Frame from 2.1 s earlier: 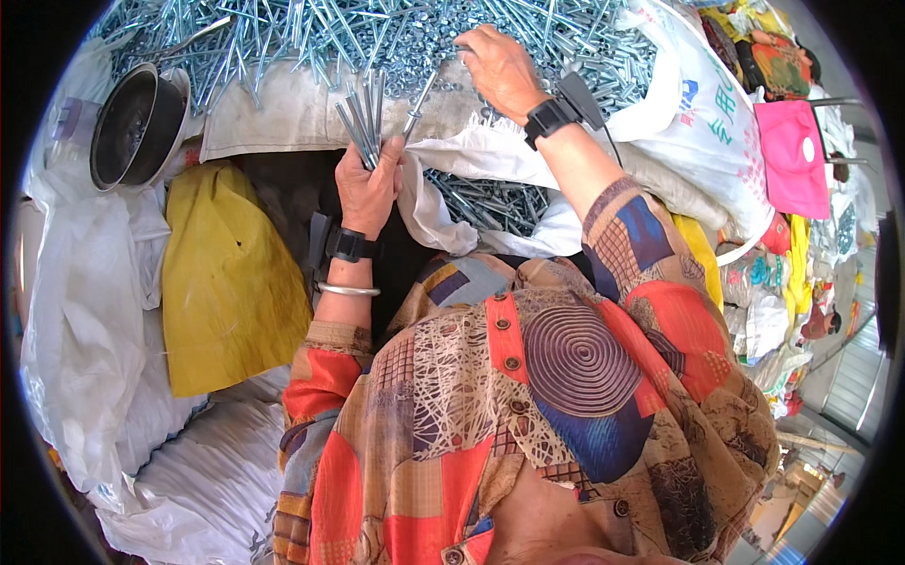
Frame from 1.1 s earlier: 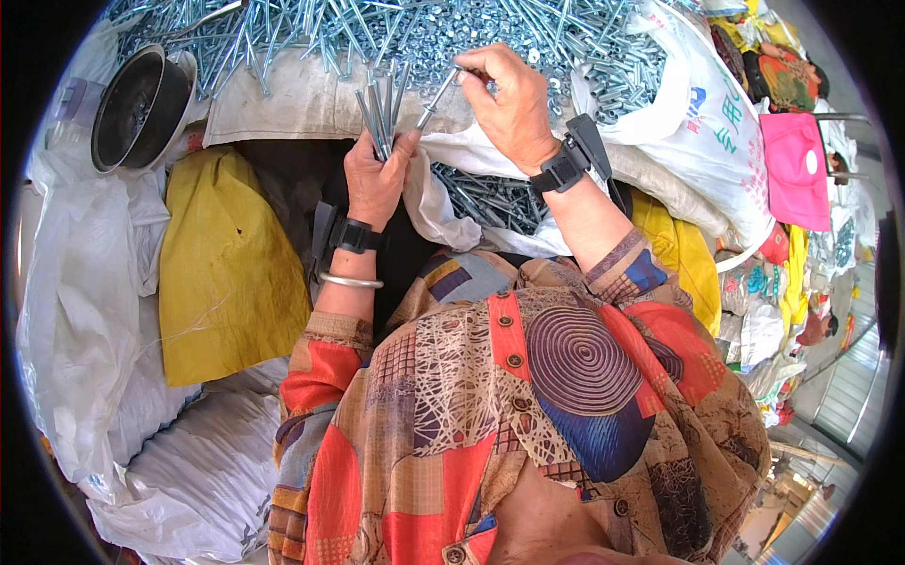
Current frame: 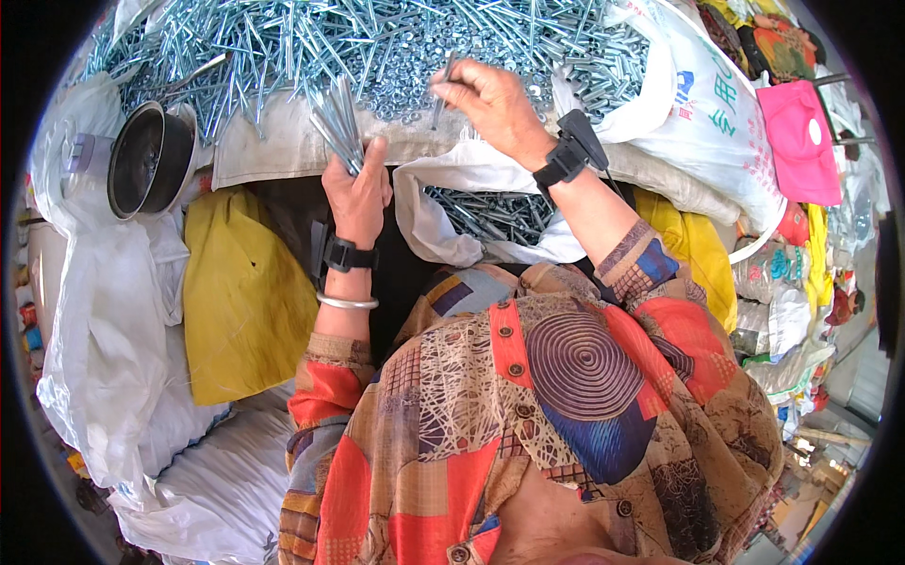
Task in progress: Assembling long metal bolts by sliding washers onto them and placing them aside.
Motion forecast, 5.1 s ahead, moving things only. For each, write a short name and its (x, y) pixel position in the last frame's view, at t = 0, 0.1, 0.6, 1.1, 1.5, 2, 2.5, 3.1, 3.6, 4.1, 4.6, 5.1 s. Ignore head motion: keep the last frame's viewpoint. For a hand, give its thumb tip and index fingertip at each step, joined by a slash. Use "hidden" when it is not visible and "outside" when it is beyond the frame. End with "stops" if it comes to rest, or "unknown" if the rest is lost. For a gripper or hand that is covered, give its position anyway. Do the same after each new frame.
bunch of long metal bolts: (339, 130) (348, 95) (394, 51) (385, 42) (393, 40) (384, 41) (378, 45) (379, 40) (381, 42) (380, 43) (382, 47) (358, 50)
long metal bolt with sleeve: (441, 92) (436, 91) (415, 106) hidden hidden hidden hidden hidden hidden hidden hidden hidden
left hand: (379, 139)/(379, 151) (394, 112)/(391, 114) (423, 79)/(407, 72) (412, 69)/(391, 62) (420, 69)/(400, 57) (411, 68)/(392, 62) (399, 79)/(389, 71) (411, 60)/(391, 55) (413, 61)/(396, 54) (413, 62)/(396, 54) (413, 63)/(394, 54) (402, 69)/(385, 78)
right hand: (436, 90)/(441, 88) (434, 103)/(437, 97) (398, 114)/(404, 93) (422, 86)/(424, 60) (435, 66)/(414, 49) (392, 105)/(402, 86) (390, 116)/(400, 99) (384, 108)/(407, 94) (392, 98)/(411, 74) (438, 55)/(421, 40) (455, 46)/(439, 34) (409, 123)/(418, 113)

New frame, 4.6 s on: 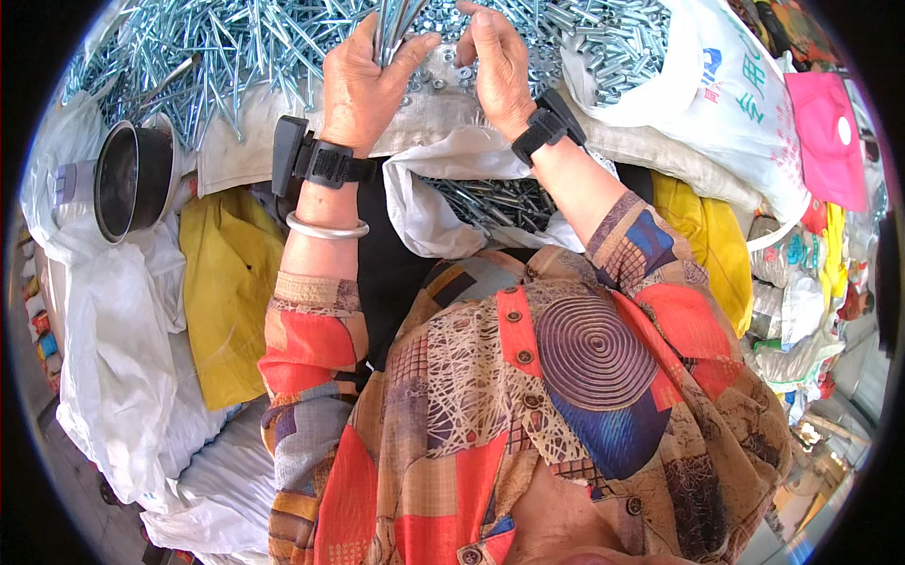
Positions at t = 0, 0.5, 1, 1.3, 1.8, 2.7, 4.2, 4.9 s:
bunch of long metal bolts: (393, 27) (366, 32) (406, 100) (419, 124) (412, 146) (399, 146) (338, 129) (368, 117)
long metal bolt with sleeve: hidden hidden (441, 83) (471, 123) (464, 141) (469, 150) (400, 112) (430, 102)
left hand: (428, 42)/(406, 33) (416, 49)/(399, 59) (422, 123)/(421, 142) (455, 152)/(440, 155) (446, 166)/(439, 171) (442, 173)/(420, 162) (382, 137)/(374, 150) (415, 132)/(394, 139)
right hand: (473, 22)/(455, 10) (428, 105)/(437, 93) (537, 112)/(537, 103) (572, 48)/(570, 44) (545, 40)/(550, 39) (495, 130)/(484, 121) (452, 60)/(451, 52) (447, 88)/(437, 73)

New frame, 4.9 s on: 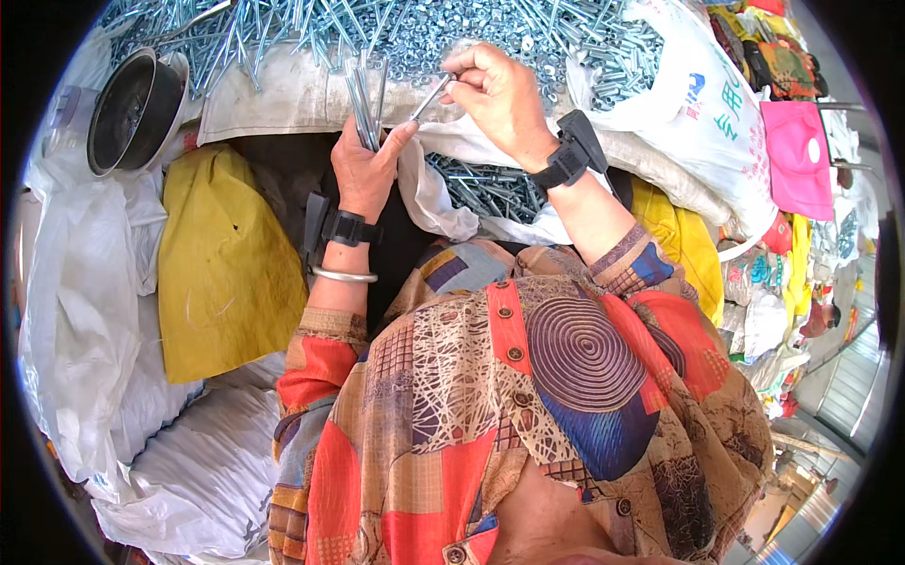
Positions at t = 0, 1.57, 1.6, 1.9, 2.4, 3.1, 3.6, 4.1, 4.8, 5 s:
bunch of long metal bolts: (366, 106) (371, 108) (371, 108) (361, 107) (361, 108) (390, 93) (362, 40) (421, 22) (430, 20) (438, 20)
long metal bolt with sleeve: (430, 99) (432, 104) (432, 104) (425, 110) (425, 117) (445, 104) (452, 65) (440, 79) hidden hidden
left hand: (410, 126)/(386, 132) (411, 122)/(403, 130) (412, 123)/(404, 129) (400, 121)/(395, 133) (404, 123)/(395, 139) (423, 107)/(421, 118) (413, 60)/(412, 64) (451, 51)/(431, 48) (460, 44)/(437, 37) (467, 44)/(442, 37)
right hand: (451, 87)/(444, 71) (451, 73)/(445, 58) (451, 74)/(446, 58) (458, 70)/(445, 58) (451, 81)/(461, 60) (451, 104)/(442, 106) (452, 66)/(452, 58) (429, 90)/(450, 80) (470, 52)/(449, 41) (480, 48)/(458, 33)

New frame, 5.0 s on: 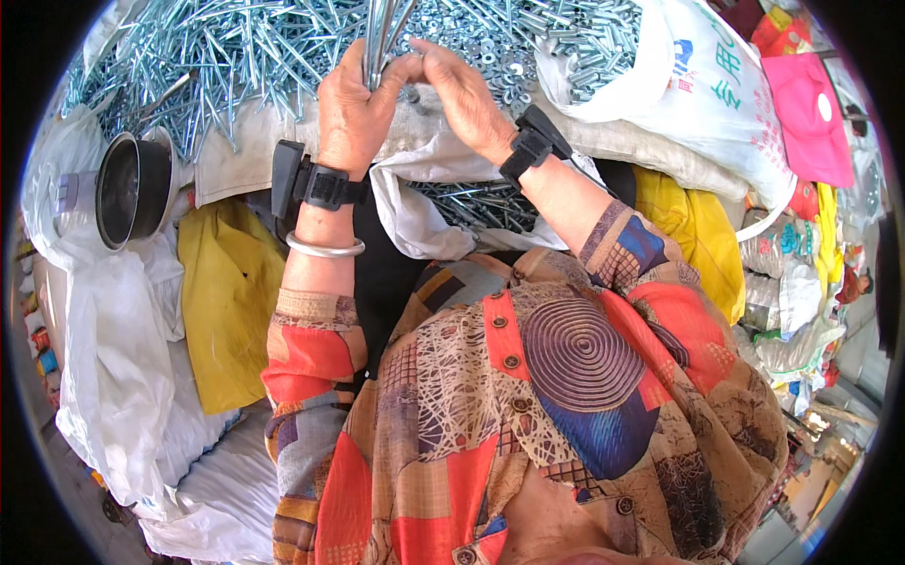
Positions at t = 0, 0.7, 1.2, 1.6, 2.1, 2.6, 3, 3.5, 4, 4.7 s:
bunch of long metal bolts: (382, 40) (365, 42) (374, 114) (364, 134) (400, 132) (409, 146) (424, 164) (395, 153) (367, 144) (380, 158)
left hand: (416, 58)/(392, 55) (401, 61)/(377, 66) (412, 142)/(407, 148) (390, 150)/(392, 165) (422, 155)/(420, 154) (421, 164)/(409, 162) (431, 183)/(433, 181) (416, 174)/(419, 182) (385, 158)/(394, 172) (413, 172)/(412, 179)
right hand: (432, 58)/(412, 44) (398, 106)/(405, 97) (432, 199)/(440, 186) (458, 150)/(462, 129) (472, 170)/(464, 161) (489, 182)/(474, 145) (490, 158)/(480, 145) (494, 174)/(492, 157) (587, 83)/(582, 77) (521, 75)/(515, 70)

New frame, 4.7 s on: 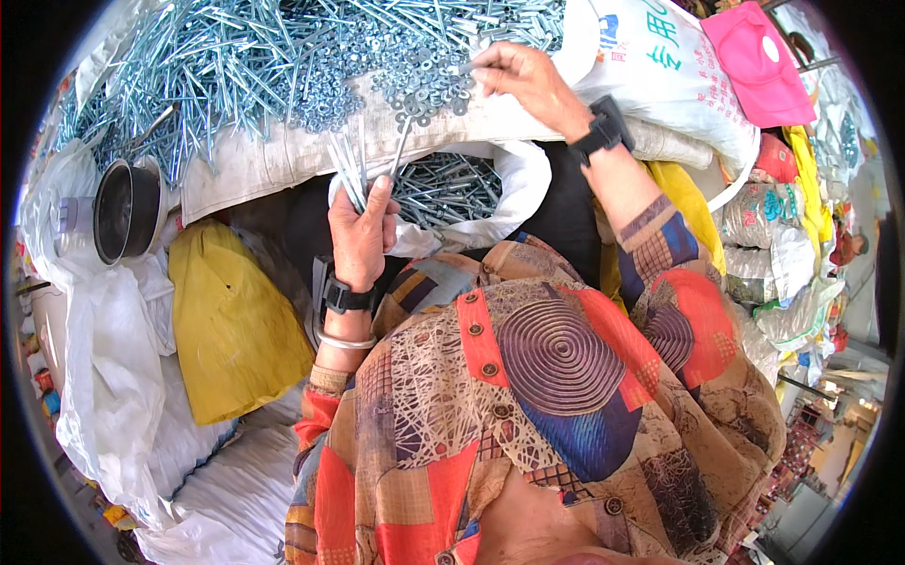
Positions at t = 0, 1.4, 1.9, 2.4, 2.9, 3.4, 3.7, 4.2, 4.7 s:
bunch of long metal bolts: (351, 169) (297, 173) (318, 169) (343, 162) (342, 160) (344, 170) (320, 166) (323, 164) (327, 155)
long metal bolt with sleeve: (400, 147) (331, 148) (355, 146) (374, 137) (373, 140) (358, 139) (349, 138) (357, 138) (363, 129)
left hand: (383, 180)/(384, 187) (320, 174)/(327, 181) (344, 174)/(347, 185) (365, 171)/(365, 177) (368, 169)/(366, 176) (364, 176)/(362, 184) (345, 172)/(349, 180) (354, 168)/(358, 179) (358, 160)/(362, 173)
right hand: (477, 75)/(472, 72) (439, 114)/(432, 113) (451, 105)/(449, 102) (519, 107)/(529, 101) (369, 193)/(394, 186) (197, 180)/(203, 184) (370, 37)/(361, 48) (459, 116)/(458, 113) (451, 97)/(448, 94)

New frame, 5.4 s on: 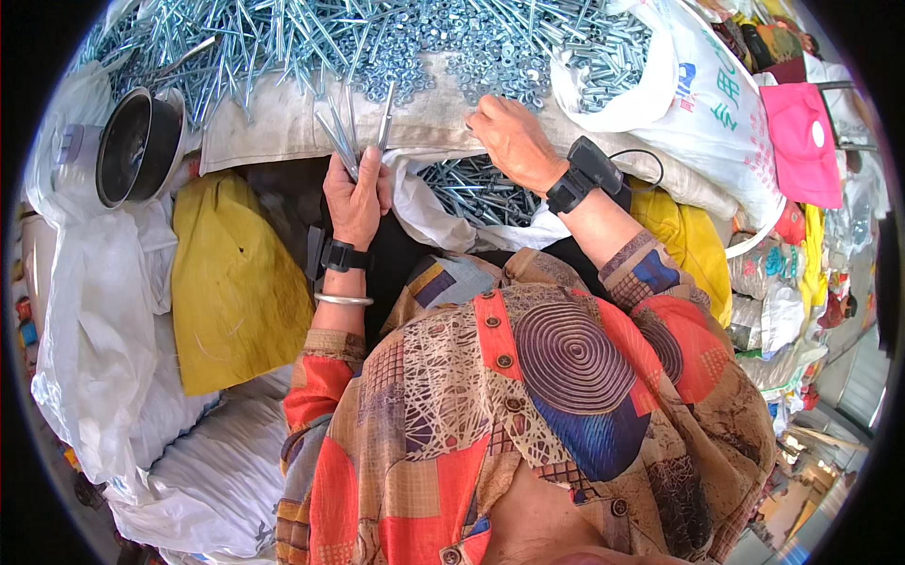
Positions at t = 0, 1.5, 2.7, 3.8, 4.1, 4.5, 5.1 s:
bunch of long metal bolts: (341, 138) (365, 140) (358, 138) (360, 138) (356, 139) (314, 120) (382, 48)
long metal bolt with sleeve: (385, 119) (413, 124) (403, 120) (404, 128) (400, 126) (423, 82) (407, 90)
left hand: (371, 148)/(373, 160) (399, 156)/(387, 165) (389, 151)/(383, 159) (390, 150)/(385, 161) (387, 151)/(383, 159) (340, 127)/(354, 144) (413, 75)/(408, 66)
right hand: (482, 131)/(482, 130) (435, 94)/(430, 81) (454, 62)/(448, 59) (420, 102)/(417, 98) (409, 127)/(399, 125) (441, 70)/(425, 68) (408, 101)/(413, 86)

